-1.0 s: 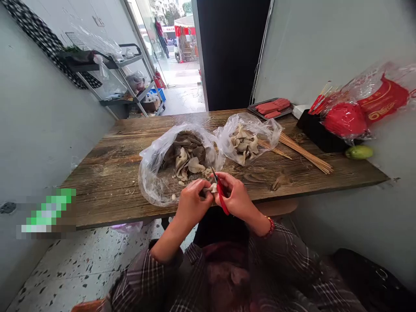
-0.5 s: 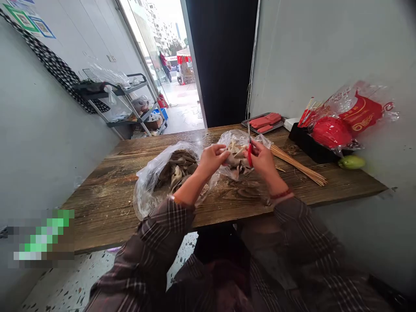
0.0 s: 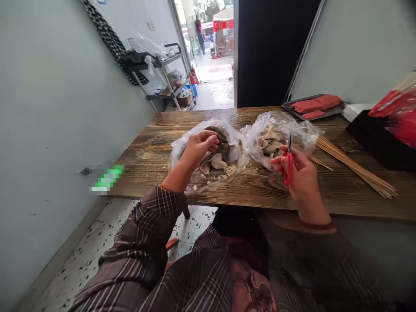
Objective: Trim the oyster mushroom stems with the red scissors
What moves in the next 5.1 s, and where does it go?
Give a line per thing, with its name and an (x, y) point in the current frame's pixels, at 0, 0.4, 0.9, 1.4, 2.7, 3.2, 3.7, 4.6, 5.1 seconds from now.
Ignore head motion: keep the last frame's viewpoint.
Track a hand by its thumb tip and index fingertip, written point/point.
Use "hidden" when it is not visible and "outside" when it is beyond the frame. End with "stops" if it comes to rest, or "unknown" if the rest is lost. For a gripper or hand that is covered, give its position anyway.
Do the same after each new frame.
red-handled scissors: (289, 162) (259, 181) (252, 184) (227, 191) (230, 178) (230, 178) (229, 182) (244, 178) (264, 178)
pale oyster mushroom: (219, 162) (215, 162) (217, 161) (211, 165) (214, 182) (216, 179) (218, 181) (226, 183) (250, 176)
left hand: (219, 137)/(218, 137) (212, 164)/(214, 155) (217, 159)/(218, 162) (212, 165)/(211, 165) (214, 181)/(218, 174) (221, 185)/(218, 171) (222, 188)/(221, 173) (224, 186)/(225, 178) (255, 174)/(249, 172)
right hand: (279, 156)/(279, 149) (250, 178)/(251, 170) (244, 183)/(247, 172) (217, 192)/(215, 186) (220, 184)/(226, 167) (222, 185)/(227, 168) (225, 188)/(225, 172) (233, 185)/(237, 171) (253, 179)/(259, 166)

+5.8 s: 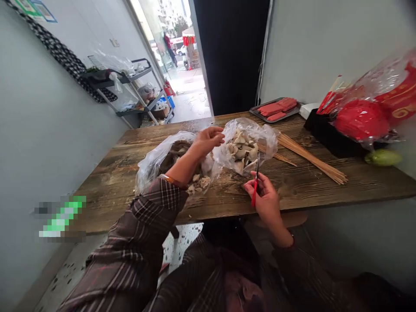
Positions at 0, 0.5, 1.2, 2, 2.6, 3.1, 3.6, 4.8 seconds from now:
red-handled scissors: (255, 184) (256, 185) (227, 177) (186, 168) (190, 165) (183, 168) (186, 164) (183, 167)
grey oyster mushroom cluster: hidden (181, 171) (166, 177) (167, 171) (176, 171) (170, 175) (168, 175) (173, 175)
left hand: (224, 136)/(224, 131) (180, 171)/(178, 167) (161, 185)/(167, 180) (166, 178)/(168, 170) (171, 177)/(167, 171) (178, 183)/(176, 182) (170, 179)/(169, 178) (171, 183)/(175, 185)
right hand: (247, 184)/(251, 174) (245, 189)/(251, 177) (214, 185)/(220, 172) (180, 175)/(180, 159) (185, 173)/(186, 158) (183, 174)/(179, 161) (183, 171)/(183, 157) (179, 175)/(178, 161)

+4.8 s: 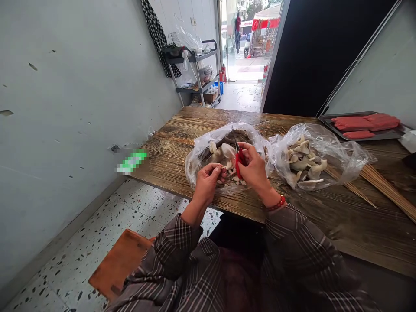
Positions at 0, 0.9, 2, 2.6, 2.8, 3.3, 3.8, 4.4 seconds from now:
red-handled scissors: (237, 154) (229, 160) hidden (244, 153) (237, 169) (231, 175) (230, 170) (231, 171)
grey oyster mushroom cluster: (226, 159) (218, 165) (233, 158) (209, 152) (203, 155) (205, 156) (207, 158) (209, 156)
left hand: (224, 166)/(224, 168) (212, 171)/(211, 167) (236, 163)/(237, 163) (212, 146)/(208, 147) (206, 150)/(199, 150) (208, 153)/(203, 151) (212, 157)/(208, 156) (215, 157)/(210, 156)
right hand: (231, 160)/(233, 146) (226, 166)/(225, 155) unknown

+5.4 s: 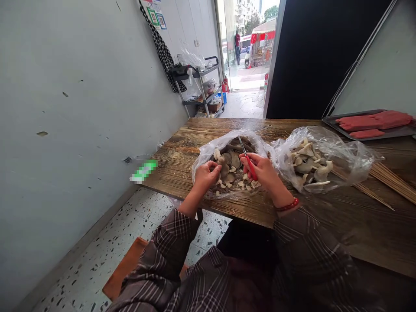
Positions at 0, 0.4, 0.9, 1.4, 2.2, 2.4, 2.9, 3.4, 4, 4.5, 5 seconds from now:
red-handled scissors: (248, 159) (243, 163) (237, 175) (237, 172) (241, 167) (241, 165) (242, 158) (316, 134) (333, 136) (297, 148) (304, 146)
grey oyster mushroom cluster: (218, 160) (218, 161) (215, 161) (221, 164) (230, 168) (232, 167) (234, 162) (259, 148) (288, 144) (284, 147) (293, 146)
right hand: (239, 158)/(238, 159) (234, 163)/(233, 165) (228, 176)/(231, 175) (228, 173)/(233, 177) (233, 174)/(233, 162) (236, 172)/(234, 160) (239, 166)/(238, 153) (301, 139)/(315, 126) (316, 138)/(327, 128) (284, 152)/(290, 137) (294, 149)/(298, 135)

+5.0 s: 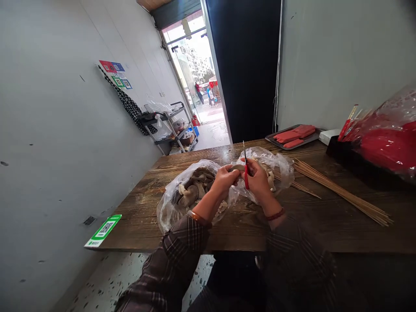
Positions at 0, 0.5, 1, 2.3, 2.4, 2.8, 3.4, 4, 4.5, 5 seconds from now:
red-handled scissors: (246, 168) (268, 157) (267, 159) (225, 188) (224, 188) (219, 206) (218, 216) (221, 193) (223, 188) (225, 187)
grey oyster mushroom cluster: (239, 171) (248, 167) hidden hidden hidden hidden hidden hidden hidden hidden
broad grey oyster mushroom: hidden hidden (196, 212) (200, 211) (201, 213) (197, 210) (200, 215) (203, 208) (215, 195) (219, 195)
left hand: (241, 173)/(239, 174) (248, 166)/(245, 161) (207, 179)/(207, 178) (194, 207)/(199, 203) (197, 209)/(200, 203) (194, 208)/(201, 205) (199, 211)/(206, 214) (199, 205)/(205, 205) (211, 200)/(213, 193) (219, 196)/(218, 198)
right hand: (239, 172)/(241, 160) (260, 159)/(269, 150) (257, 162)/(263, 153) (221, 195)/(221, 183) (220, 197)/(220, 185) (216, 214)/(212, 203) (212, 222)/(212, 222) (213, 203)/(212, 192) (214, 199)/(216, 185) (219, 195)/(218, 182)

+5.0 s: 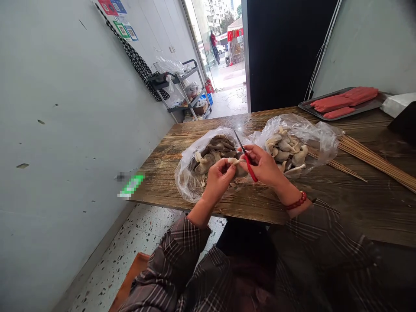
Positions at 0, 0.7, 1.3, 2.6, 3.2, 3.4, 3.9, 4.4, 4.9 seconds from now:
red-handled scissors: (246, 157) (249, 155) (285, 134) (311, 127) (281, 139) (266, 150) (223, 183) (212, 196) (214, 193)
broad grey oyster mushroom: (238, 165) (242, 161) (251, 155) hidden hidden hidden hidden hidden hidden
white-stemmed oyster mushroom: (200, 160) (200, 160) (200, 160) (200, 160) (201, 161) (201, 162) (202, 168) (197, 176) (201, 180)
left hand: (239, 165)/(236, 168) (240, 165)/(240, 167) (256, 152)/(254, 154) (238, 139)/(238, 138) (196, 165)/(202, 153) (197, 166)/(204, 156) (200, 168)/(198, 163) (196, 179)/(197, 176) (201, 182)/(203, 181)
right hand: (238, 165)/(238, 151) (239, 163)/(238, 152) (270, 138)/(277, 124) (294, 128)/(305, 121) (267, 144)/(274, 132) unknown

